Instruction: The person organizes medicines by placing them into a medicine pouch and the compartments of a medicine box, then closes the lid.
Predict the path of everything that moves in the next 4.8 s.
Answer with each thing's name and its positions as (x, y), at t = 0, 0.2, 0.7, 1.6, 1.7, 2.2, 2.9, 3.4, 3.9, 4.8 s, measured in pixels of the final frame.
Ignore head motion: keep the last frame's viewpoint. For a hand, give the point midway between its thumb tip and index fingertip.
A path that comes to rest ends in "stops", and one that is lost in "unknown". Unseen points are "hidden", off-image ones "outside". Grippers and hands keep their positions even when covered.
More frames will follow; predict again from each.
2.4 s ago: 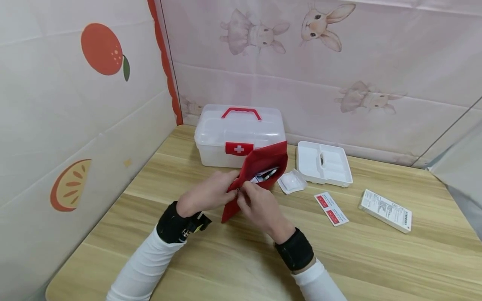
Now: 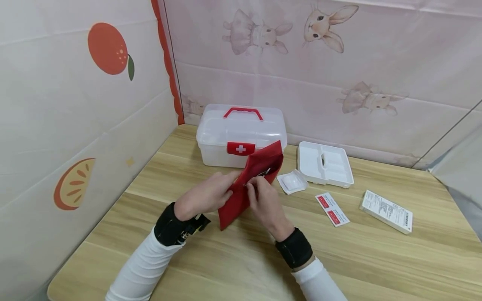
red zippered pouch: (248, 179) (247, 181) (247, 182) (248, 185) (248, 185) (249, 187) (250, 187) (251, 189) (254, 192) (256, 191)
left hand: (239, 186) (239, 187) (238, 191) (235, 196) (234, 196) (232, 196) (233, 197) (233, 197) (235, 199) (234, 195)
right hand: (245, 184) (248, 182) (252, 181) (265, 174) (266, 173) (271, 170) (276, 166) (282, 164) (291, 163) (290, 163)

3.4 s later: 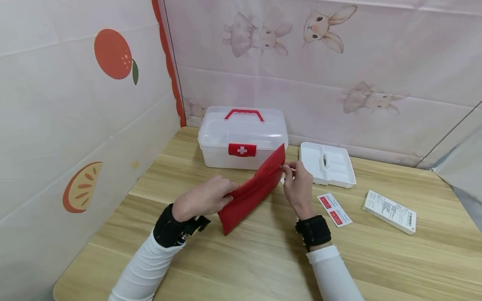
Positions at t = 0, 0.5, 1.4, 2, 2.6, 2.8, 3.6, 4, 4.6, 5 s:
red zippered pouch: (252, 190) (255, 193) (258, 192) (256, 193) (252, 194) (252, 194) (253, 197) (252, 197) (252, 198) (251, 201)
left hand: (235, 198) (236, 200) (235, 196) (195, 129) (231, 147) (234, 146) (226, 142) (232, 146) (230, 114) (232, 81)
right hand: (283, 165) (292, 164) (291, 164) (286, 169) (284, 169) (284, 168) (284, 173) (283, 173) (283, 173) (285, 176)

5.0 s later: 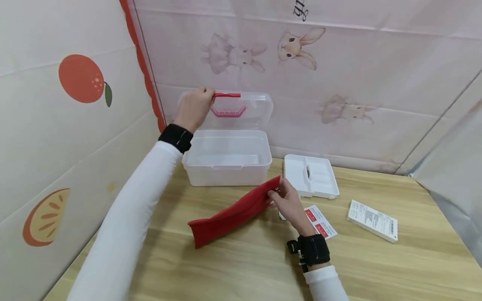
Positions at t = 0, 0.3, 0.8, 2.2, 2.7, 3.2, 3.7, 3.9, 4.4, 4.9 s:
red zippered pouch: (235, 215) (237, 219) (237, 221) (238, 225) (237, 222) (242, 223) (239, 209) (234, 200) (205, 139) (220, 139)
left hand: (211, 98) (209, 87) (202, 89) (190, 104) (189, 179) (212, 242) (203, 212) (193, 195) (162, 138) (185, 129)
right hand: (267, 188) (267, 193) (267, 195) (268, 197) (266, 196) (269, 197) (274, 192) (274, 191) (276, 193) (278, 196)

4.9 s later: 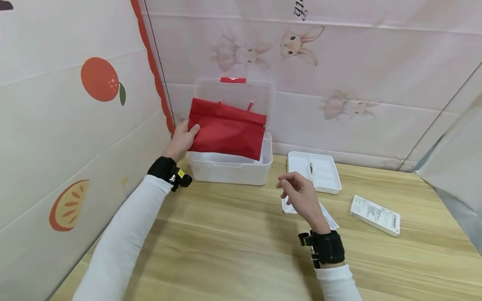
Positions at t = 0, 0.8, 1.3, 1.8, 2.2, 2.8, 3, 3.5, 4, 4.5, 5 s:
red zippered pouch: (227, 130) (232, 143) (235, 148) (237, 152) (236, 151) (232, 150) stops
white compartment tray: (314, 171) (314, 171) (314, 171) (314, 171) (314, 171) (314, 171) (314, 171) (312, 172) (315, 166) (293, 203) (262, 231)
left hand: (196, 121) (201, 131) (200, 135) (208, 144) (212, 145) (242, 176) (254, 203) (260, 228) (260, 225) (252, 196) (230, 214)
right hand: (276, 180) (275, 181) (275, 181) (275, 181) (276, 180) (303, 181) (322, 182) (334, 182) (336, 187) (325, 217) (295, 251)

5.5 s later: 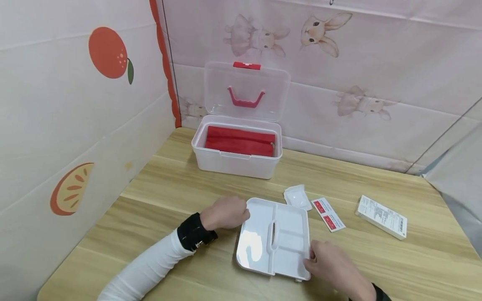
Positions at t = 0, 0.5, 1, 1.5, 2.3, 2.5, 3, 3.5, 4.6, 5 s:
white compartment tray: (274, 238) (277, 236) (278, 229) (280, 229) (287, 239) (287, 239) (287, 239) (280, 226) (275, 222) (274, 222)
white and green medicine carton: (382, 217) (382, 217) (375, 212) (369, 209) (287, 204) (270, 208) (263, 216) (259, 216) stops
left hand: (239, 215) (243, 214) (246, 210) (246, 206) (264, 181) (260, 179) (256, 194) (255, 194) (256, 201) (253, 207)

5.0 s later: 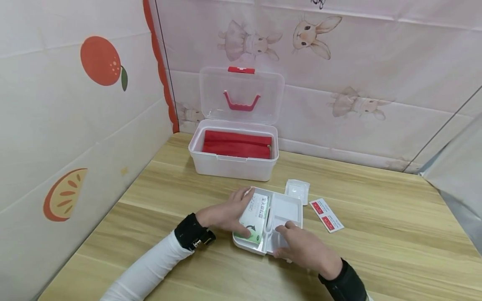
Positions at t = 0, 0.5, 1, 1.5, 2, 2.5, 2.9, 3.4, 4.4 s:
white and green medicine carton: (254, 217) (254, 218) (252, 218) (250, 219) (251, 217) (246, 225) stops
red and white sachet strip: (326, 216) (326, 216) (326, 216) (322, 208) (323, 208) (282, 204) (280, 203) (276, 208) (282, 234)
left hand: (251, 209) (251, 214) (248, 215) (248, 216) (248, 214) (271, 193) (275, 194) (271, 205) (275, 238)
right hand: (271, 243) (270, 242) (276, 232) (322, 217) (321, 204) (285, 194) (283, 195) (277, 199) (284, 225)

